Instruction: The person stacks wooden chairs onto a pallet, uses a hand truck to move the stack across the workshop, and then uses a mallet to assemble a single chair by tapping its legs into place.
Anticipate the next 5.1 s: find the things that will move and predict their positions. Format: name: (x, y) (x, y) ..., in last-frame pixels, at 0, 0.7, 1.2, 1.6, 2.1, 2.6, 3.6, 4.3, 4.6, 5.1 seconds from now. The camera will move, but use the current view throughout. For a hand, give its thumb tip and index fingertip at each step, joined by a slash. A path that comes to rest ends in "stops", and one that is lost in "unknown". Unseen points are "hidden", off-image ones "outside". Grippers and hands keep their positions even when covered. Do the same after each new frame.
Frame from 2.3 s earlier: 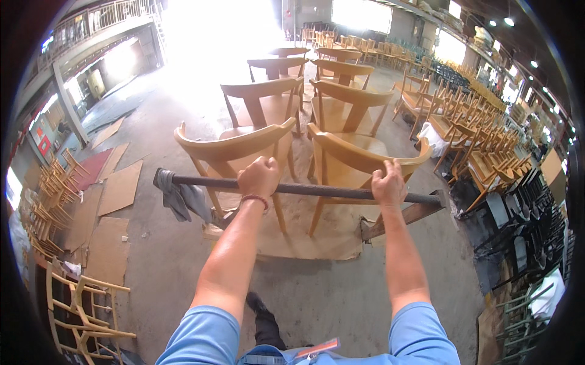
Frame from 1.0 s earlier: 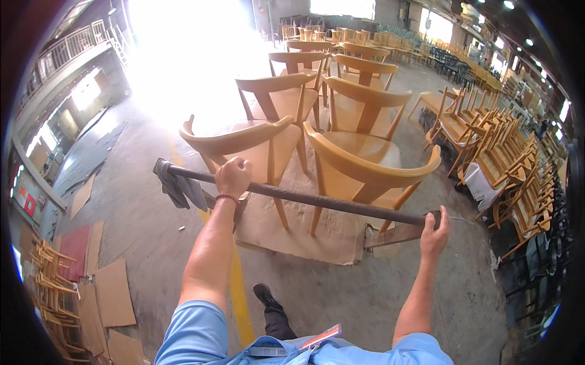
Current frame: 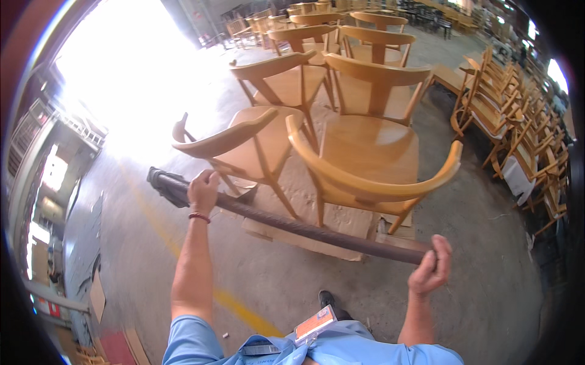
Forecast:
flat cart with metal handle bar carrying chairs: (306, 214) (268, 184) (273, 167) (300, 135) (317, 114) (310, 83) (312, 60) (323, 46) (327, 45) (330, 38)
light wooden chair with curved backrest: (315, 22) (270, 16) (283, 18) (302, 7) (312, 10) (313, 4) (316, 5) (325, 1) (325, 1) outside
left hand: (215, 173)/(216, 174) (202, 151)/(204, 153) (208, 140)/(209, 146) (233, 107)/(233, 113) (291, 84)/(290, 88) (269, 66)/(268, 70) (288, 46)/(287, 50) (306, 32)/(304, 35) (318, 29)/(317, 32) (321, 23)/(320, 26)
right hand: (434, 255)/(436, 242) (384, 228)/(389, 215) (402, 207)/(406, 195) (417, 147)/(417, 139) (442, 119)/(440, 116) (409, 92)/(407, 88) (384, 62)/(384, 60) (381, 44)/(381, 43) (388, 41)/(391, 43) (385, 35)/(385, 39)

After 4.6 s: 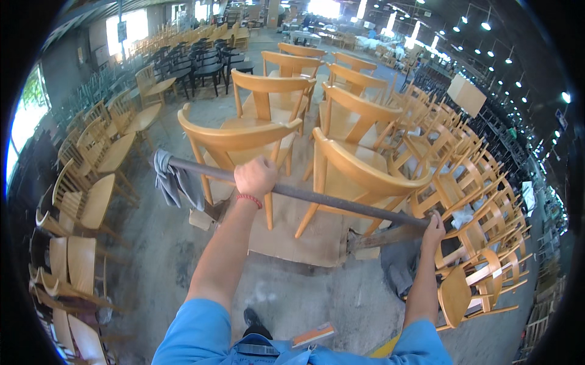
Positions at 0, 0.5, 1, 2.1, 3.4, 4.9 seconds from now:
flat cart with metal handle bar carrying chairs: (292, 219) (289, 160) (291, 115) (296, 75) (316, 60) (330, 52)
light wooden chair with curved backrest: (301, 52) (305, 41) (309, 33) (310, 29) (325, 26) (336, 26)
left hand: (269, 161)/(264, 166) (268, 109)/(265, 116) (261, 80)/(258, 85) (287, 52)/(285, 56) (313, 44)/(312, 47) (328, 40)/(327, 42)
right hand: (435, 214)/(434, 210) (410, 162)/(407, 167) (373, 118)/(373, 126) (361, 78)/(363, 83) (366, 63)/(368, 68) (367, 54)/(367, 58)

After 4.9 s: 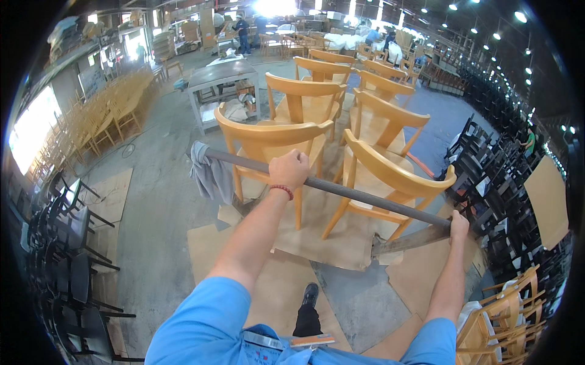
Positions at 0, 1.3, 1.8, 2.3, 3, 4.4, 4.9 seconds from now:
flat cart with metal handle bar carrying chairs: (315, 219) (322, 160) (341, 180) stops
light wooden chair with curved backrest: (331, 58) (325, 47) (346, 64) stops
left hand: (304, 154)/(300, 162) (188, 334)/(187, 337) (199, 176)/(198, 176) (183, 196)/(181, 202) (194, 115)/(192, 118) (288, 70)/(287, 74) (279, 73)/(277, 75)
right hand: (454, 211)/(451, 218) (426, 144)/(429, 153) (306, 173)/(306, 183) (256, 190)/(259, 194) (256, 146)/(257, 150) (302, 102)/(302, 105) (307, 92)/(307, 94)

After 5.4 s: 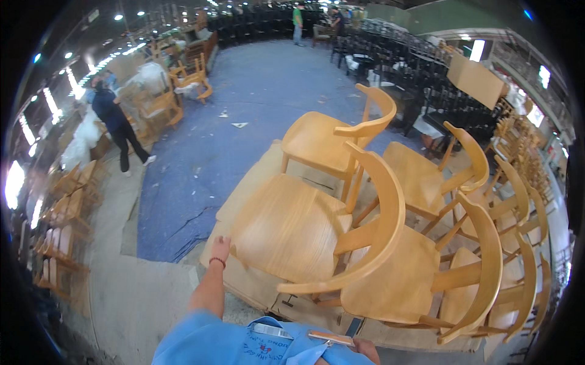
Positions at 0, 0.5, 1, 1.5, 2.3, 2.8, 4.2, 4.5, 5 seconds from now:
light wooden chair with curved backrest: (292, 226) (290, 229) (262, 260) (262, 264) (235, 308) outside hidden hidden hidden
left hand: (229, 236)/(223, 235) (253, 233)/(255, 237) (233, 282)/(238, 287) (236, 224)/(241, 230) (200, 240)/(211, 248) (241, 327)/(257, 338) unknown
right hand: (353, 336)/(349, 340) (360, 278)/(369, 272) (342, 302)/(348, 298) (355, 328)/(366, 323) (337, 355)/(334, 353) unknown

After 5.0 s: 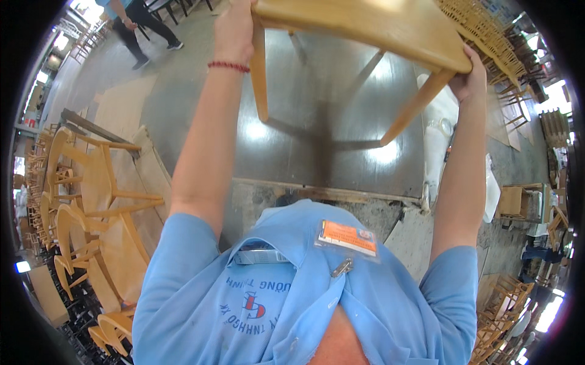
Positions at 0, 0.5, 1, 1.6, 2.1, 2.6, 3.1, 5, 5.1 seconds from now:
light wooden chair with curved backrest: (361, 23) (352, 14) (351, 9) (352, 8) (351, 13) (336, 21) (354, 25) (494, 208) (490, 212)
left hand: outside (251, 5)/(258, 5) (225, 8)/(237, 10) outside/(250, 10) (258, 1)/(263, 4) (248, 8)/(256, 9) (232, 60)/(243, 47) unknown
right hand: (465, 42)/(453, 36) (469, 53)/(458, 51) (467, 54)/(458, 55) (488, 74)/(462, 69) (477, 31)/(464, 45) outside outside/(464, 2) (487, 309)/(485, 303) (479, 308)/(476, 302)

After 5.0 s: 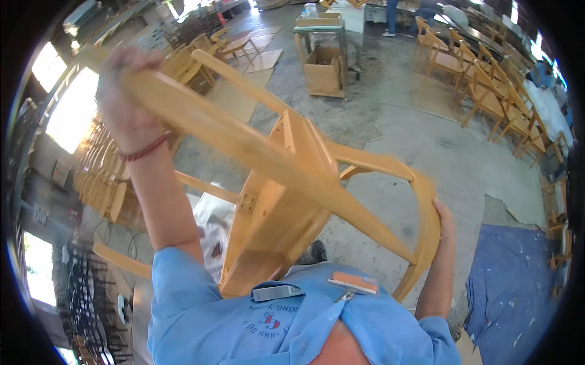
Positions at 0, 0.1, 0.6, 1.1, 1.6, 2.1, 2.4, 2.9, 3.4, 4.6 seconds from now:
light wooden chair with curved backrest: (279, 201) (296, 188) (300, 141) (296, 148) stops
wooden-handled mallet: hidden hidden hidden (241, 245) (241, 245) (241, 245) (241, 245) (241, 245) (241, 245) (270, 213)
small pale flat stick tool: hidden hidden hidden (242, 311) (242, 311) (234, 325) (239, 327) (245, 300) (237, 331) hidden
left hand: (117, 53)/(115, 63) (216, 3)/(214, 7) (296, 105)/(290, 104) (279, 166)/(275, 167) (313, 235)/(302, 236) (259, 330)/(254, 343) (262, 331)/(264, 338) (272, 310)/(266, 314) (260, 328)/(258, 335) (216, 252)/(213, 257)
right hand: (437, 196)/(427, 196) (435, 202)/(425, 202) (408, 237)/(409, 240) (362, 122)/(361, 118) (362, 153)/(362, 153) (359, 191)/(362, 200) (316, 207)/(317, 205) (322, 216)/(317, 214) (302, 220)/(300, 219) (314, 226)/(309, 226)

